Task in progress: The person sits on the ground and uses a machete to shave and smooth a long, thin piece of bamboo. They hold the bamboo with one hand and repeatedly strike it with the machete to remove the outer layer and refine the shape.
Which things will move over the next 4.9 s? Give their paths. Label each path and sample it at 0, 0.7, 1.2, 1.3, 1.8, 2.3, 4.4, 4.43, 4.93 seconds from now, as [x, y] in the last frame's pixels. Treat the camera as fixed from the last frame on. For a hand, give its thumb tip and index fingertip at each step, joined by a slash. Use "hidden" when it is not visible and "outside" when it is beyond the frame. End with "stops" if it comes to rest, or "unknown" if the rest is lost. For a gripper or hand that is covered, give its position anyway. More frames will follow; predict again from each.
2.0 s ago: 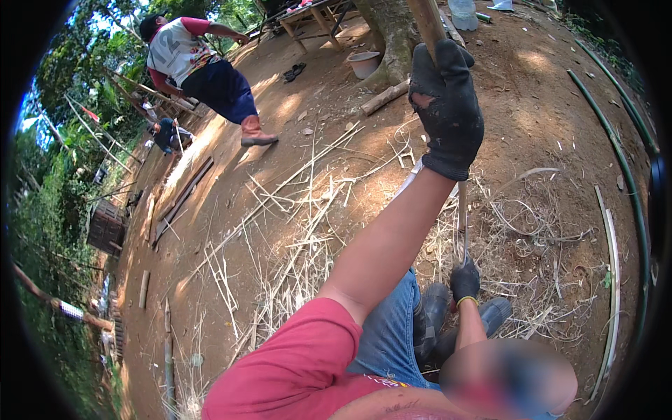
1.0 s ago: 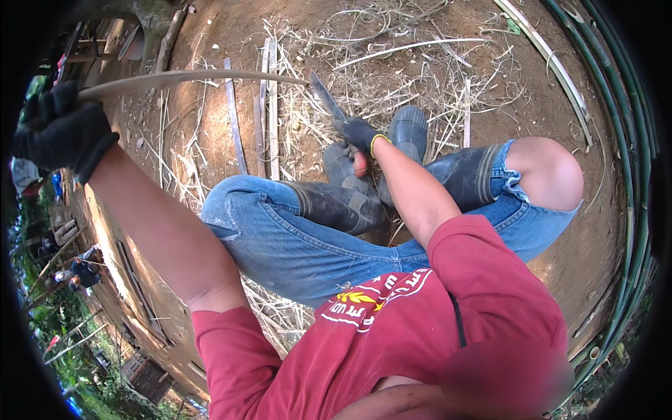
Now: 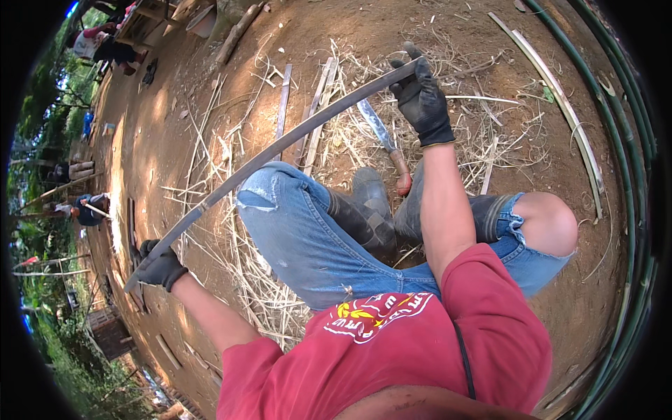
long thin bamboo strip: [252, 166] [270, 149] [266, 157] [269, 156] [260, 166] [242, 182] [309, 114] [308, 112] [304, 133]
left hand: [136, 262]/[131, 242] [169, 256]/[167, 243] [173, 249]/[171, 237] [173, 247]/[171, 235] [166, 256]/[164, 244] [163, 260]/[163, 242] [273, 162]/[269, 145] [271, 162]/[267, 144] [273, 155]/[293, 155]
right hand: [425, 65]/[406, 49] [418, 47]/[398, 17] [458, 37]/[435, 17] [466, 35]/[438, 16] [454, 32]/[441, 16] [463, 35]/[444, 23] [398, 30]/[361, 41] [397, 29]/[361, 40] [416, 26]/[381, 36]

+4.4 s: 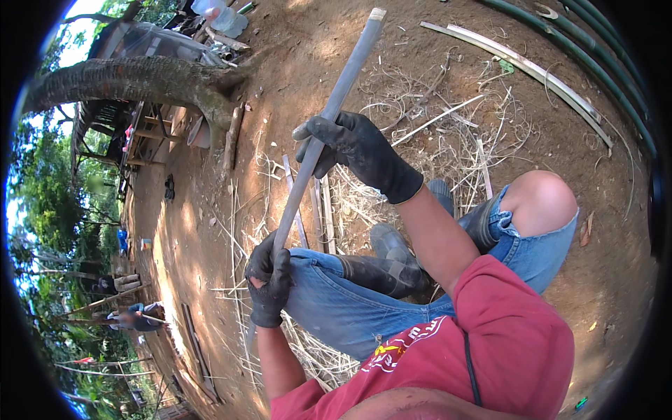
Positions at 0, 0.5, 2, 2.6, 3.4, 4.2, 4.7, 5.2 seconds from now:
long thin bamboo strip: [291, 207] [288, 226] [316, 228] [319, 223] [290, 218] [268, 204] [255, 199] [287, 218]
machete with reddish wooden handle: [380, 192] [380, 192] [380, 192] [380, 187] [380, 132] [381, 108] [264, 25] [262, 229]
left hand: [282, 251]/[277, 236] [275, 247]/[295, 241] [329, 252]/[313, 233] [329, 249]/[312, 232] [295, 248]/[302, 223] [240, 196]/[271, 162] [249, 195]/[260, 224] [271, 204]/[295, 216]
right hand: [317, 120]/[301, 138] [326, 111]/[311, 129] [320, 131]/[303, 136] [392, 198]/[398, 187] [383, 138]/[379, 146] [389, 122]/[380, 119] [306, 52]/[296, 41] [314, 187]/[296, 177]

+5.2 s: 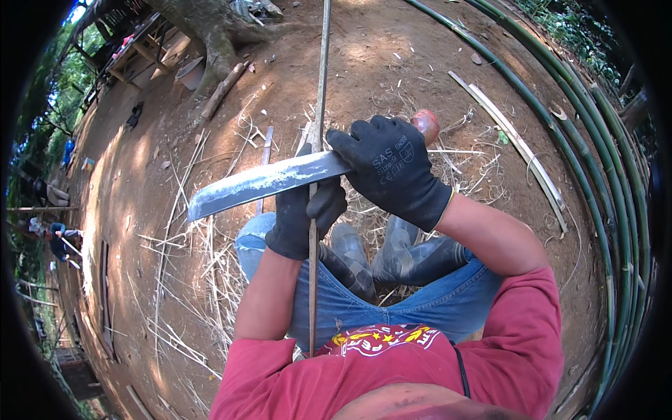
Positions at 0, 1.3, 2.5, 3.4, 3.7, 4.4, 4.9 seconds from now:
long thin bamboo strip: [315, 173] [334, 179] [332, 163] [382, 169] [349, 162] [335, 171] [371, 181]
machete with reddish wooden handle: [304, 170] [322, 128] [310, 181] [469, 9] [340, 140] [329, 133] outside
left hand: [302, 154]/[326, 175] [323, 162]/[343, 194] [319, 159]/[341, 182] [362, 178]/[377, 215] [336, 161]/[359, 189] [323, 166]/[346, 197] [350, 185]/[366, 221]
right hand: [349, 157]/[341, 140] [371, 129]/[372, 123] [359, 166]/[357, 152] [492, 31]/[492, 33] [386, 132]/[389, 128] [376, 124]/[378, 118] [474, 16]/[476, 18]

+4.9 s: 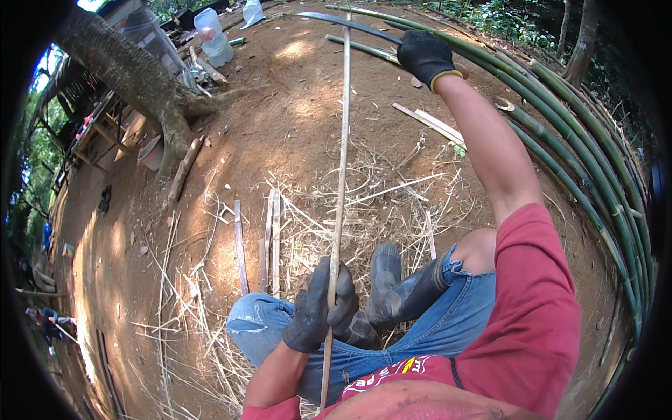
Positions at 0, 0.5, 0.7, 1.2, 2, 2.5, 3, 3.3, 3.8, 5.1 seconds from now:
long thin bamboo strip: [336, 247] [338, 249] [336, 238] [308, 237] [310, 242] [328, 229] [309, 248] [308, 243] [320, 244] [311, 234]
machete with reddish wooden handle: [373, 31] [356, 27] [453, 28] [308, 161] [292, 163] [365, 27] [292, 268] [294, 254] [351, 78] [306, 170]
left hand: [318, 255]/[342, 284] [325, 266]/[348, 299] [317, 256]/[345, 287] [294, 245]/[326, 260] [296, 250]/[327, 274] [315, 250]/[346, 271] [304, 254]/[322, 263] [302, 253]/[322, 257] [305, 253]/[335, 273] [297, 250]/[329, 267]
right hand: [398, 50]/[401, 50] [403, 38]/[407, 43] [458, 42]/[463, 48] [355, 178]/[352, 172] [335, 155]/[339, 150] [390, 46]/[394, 49] [329, 252]/[329, 242] [329, 235]/[331, 227] [374, 84]/[379, 79] [348, 141]/[351, 136]

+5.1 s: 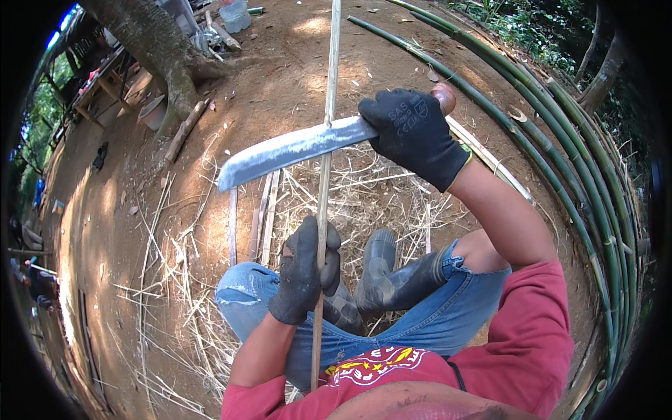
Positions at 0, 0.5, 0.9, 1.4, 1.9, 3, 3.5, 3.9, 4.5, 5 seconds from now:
long thin bamboo strip: [323, 205] [356, 203] [331, 197] [357, 212] [324, 214] [331, 200] [319, 206] [329, 205] [371, 201] [369, 204]
machete with reddish wooden handle: [326, 138] [391, 24] [310, 258] [390, 1] [455, 54] [453, 119] [313, 176] [316, 175] [409, 11] [383, 56]
left hand: [307, 219]/[337, 242] [345, 233]/[360, 250] [322, 234]/[340, 249] [333, 236]/[356, 273] [297, 232]/[340, 263] [333, 239]/[352, 226] [302, 222]/[324, 205] [315, 223]/[329, 209] [351, 242]/[360, 224] [349, 255]/[359, 234]
right hand: [375, 116]/[378, 111] [423, 39]/[427, 42] [352, 234]/[352, 221] [429, 22]/[434, 22] [464, 80]/[466, 91] [467, 132]/[470, 131] [367, 184]/[363, 173] [361, 176]/[363, 167] [439, 31]/[441, 30] [427, 62]/[434, 59]

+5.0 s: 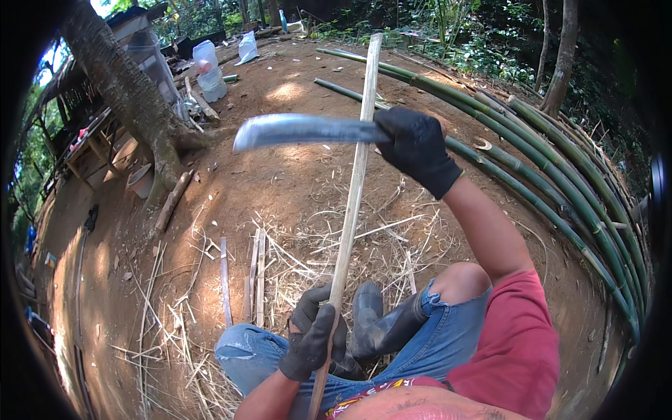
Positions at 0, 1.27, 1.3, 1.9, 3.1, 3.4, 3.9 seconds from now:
long thin bamboo strip: [342, 262] [412, 247] [412, 247] [411, 251] [386, 296] [374, 295] [354, 270]
machete with reddish wooden handle: [341, 130] [505, 86] [505, 86] [492, 85] [436, 165] [433, 174] [400, 124]
left hand: [329, 306]/[338, 288] [356, 330]/[377, 320] [356, 331]/[377, 321] [377, 349]/[369, 332] [378, 332]/[366, 321] [372, 321]/[374, 316] [353, 303]/[356, 298]
right hand: [380, 128]/[386, 124] [485, 93]/[451, 89] [485, 94]/[451, 90] [478, 98]/[440, 89] [452, 110]/[427, 104] [446, 102]/[421, 112] [397, 135]/[406, 135]

